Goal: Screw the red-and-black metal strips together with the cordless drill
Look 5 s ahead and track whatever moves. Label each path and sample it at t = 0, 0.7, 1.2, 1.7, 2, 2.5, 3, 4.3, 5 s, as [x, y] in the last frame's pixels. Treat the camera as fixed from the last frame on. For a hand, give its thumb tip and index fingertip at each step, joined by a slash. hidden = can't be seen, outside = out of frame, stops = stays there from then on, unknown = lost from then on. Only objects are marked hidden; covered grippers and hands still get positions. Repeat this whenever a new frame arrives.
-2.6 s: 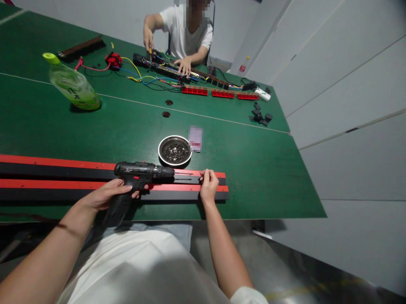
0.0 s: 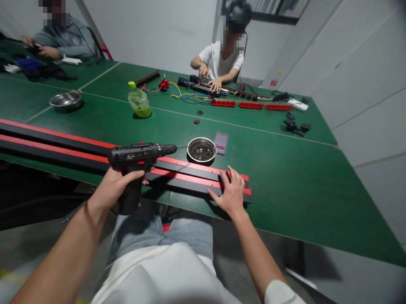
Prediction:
black cordless drill: [134, 162] [171, 173] [181, 164] [211, 146] [225, 147] [222, 145] [218, 143] [161, 163] [160, 164]
left hand: [148, 172]/[145, 168] [179, 186]/[177, 183] [186, 178]/[184, 176] [206, 160]/[199, 152] [217, 148]/[213, 141] [217, 146]/[211, 139] [211, 151]/[206, 140] [169, 170]/[170, 172] [168, 171]/[169, 173]
right hand: [208, 189]/[220, 172] [203, 195]/[217, 169] [203, 195]/[217, 169] [203, 195]/[217, 169] [204, 196]/[216, 169] [204, 196]/[217, 169] [204, 195]/[217, 169] [202, 152]/[203, 154] [205, 151]/[205, 154]

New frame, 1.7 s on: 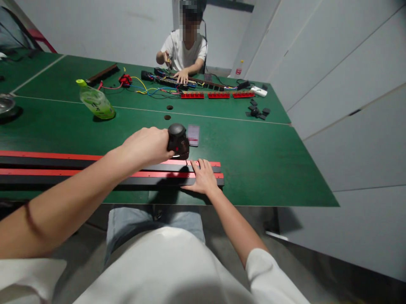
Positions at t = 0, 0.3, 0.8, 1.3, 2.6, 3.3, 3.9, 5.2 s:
black cordless drill: [177, 140] [189, 139] [187, 137] [183, 136] [131, 165] [131, 166] [129, 166] [129, 170]
left hand: [173, 154]/[166, 147] [181, 141]/[178, 135] [182, 140]/[176, 133] [178, 144]/[172, 135] [141, 171]/[144, 173] [141, 172]/[144, 174] [138, 174]/[142, 175] [138, 176]/[141, 179]
right hand: [181, 188]/[191, 161] [182, 188]/[191, 161] [182, 188]/[192, 161] [183, 188]/[192, 161] [176, 147]/[178, 149] [178, 145]/[180, 149] [184, 150]/[183, 158] [179, 153]/[181, 162]

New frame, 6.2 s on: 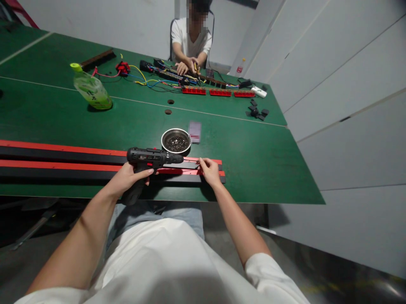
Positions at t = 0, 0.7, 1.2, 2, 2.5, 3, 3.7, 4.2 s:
black cordless drill: [146, 161] [157, 158] [195, 145] [196, 151] [153, 152] [139, 150] [121, 148] [88, 141]
red-and-black metal strip: [107, 172] [107, 172] [107, 172] [107, 172] [107, 172] [107, 172] [97, 170] [70, 172]
left hand: [156, 172]/[155, 166] [162, 173]/[158, 168] [185, 148]/[181, 143] [188, 157]/[186, 150] [155, 165]/[149, 162] unknown
right hand: [199, 158]/[197, 164] [192, 181]/[189, 173] [196, 176]/[199, 168] [196, 176]/[197, 166] [198, 178]/[199, 168] [201, 180]/[202, 170] [224, 184]/[234, 178] [229, 183]/[235, 183]

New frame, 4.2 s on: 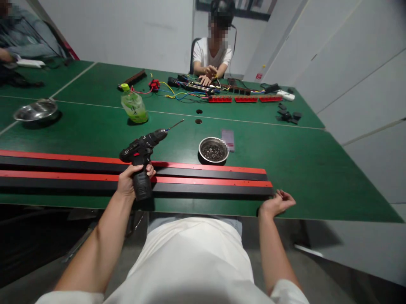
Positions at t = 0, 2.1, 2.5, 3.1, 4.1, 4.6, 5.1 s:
black cordless drill: [141, 153] hidden hidden [146, 156] [181, 155] stops
red-and-black metal strip: [127, 184] [154, 186] [151, 183] [174, 180] stops
right hand: [276, 195]/[284, 195] [268, 187]/[271, 184] [268, 184]/[271, 184] [217, 157]/[217, 154] [225, 144]/[222, 147] stops

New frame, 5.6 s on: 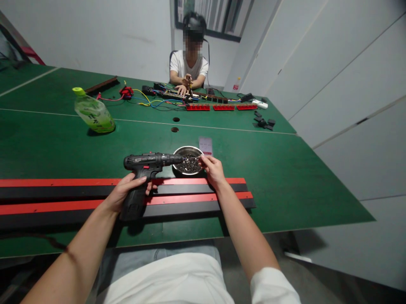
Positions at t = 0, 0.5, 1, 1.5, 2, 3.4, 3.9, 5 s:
black cordless drill: [144, 168] [144, 168] [144, 169] [144, 169] [144, 169] [232, 161] [266, 147] [260, 149]
left hand: [149, 178]/[149, 179] [150, 179]/[150, 181] [150, 180]/[149, 181] [150, 181]/[150, 180] [149, 182]/[149, 181] [236, 179]/[227, 169] [262, 156]/[257, 138] [254, 157]/[251, 142]
right hand: [201, 156]/[199, 158] [200, 156]/[200, 159] [201, 155]/[200, 160] [200, 156]/[200, 160] [200, 157]/[201, 159] [241, 188]/[239, 180] [247, 191]/[243, 183] [247, 189]/[243, 180]

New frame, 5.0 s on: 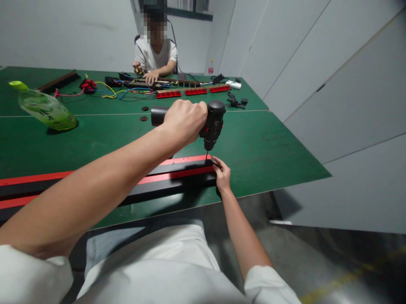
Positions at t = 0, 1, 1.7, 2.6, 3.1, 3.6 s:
black cordless drill: [209, 120] [198, 129] [38, 166] outside outside hidden
red-and-black metal strip: [133, 189] [133, 189] [133, 189] [36, 192] [58, 196] [65, 199]
red-and-black metal strip: [149, 171] [149, 171] [149, 171] [33, 174] [55, 178] [64, 180]
left hand: [204, 128]/[201, 115] [190, 147]/[190, 129] [58, 170]/[63, 175] [1, 190]/[9, 192] [13, 191]/[11, 187] unknown
right hand: [214, 164]/[211, 157] [207, 155]/[206, 154] [150, 201]/[148, 166] [113, 204]/[100, 175] [149, 202]/[136, 174] [165, 200]/[154, 172]

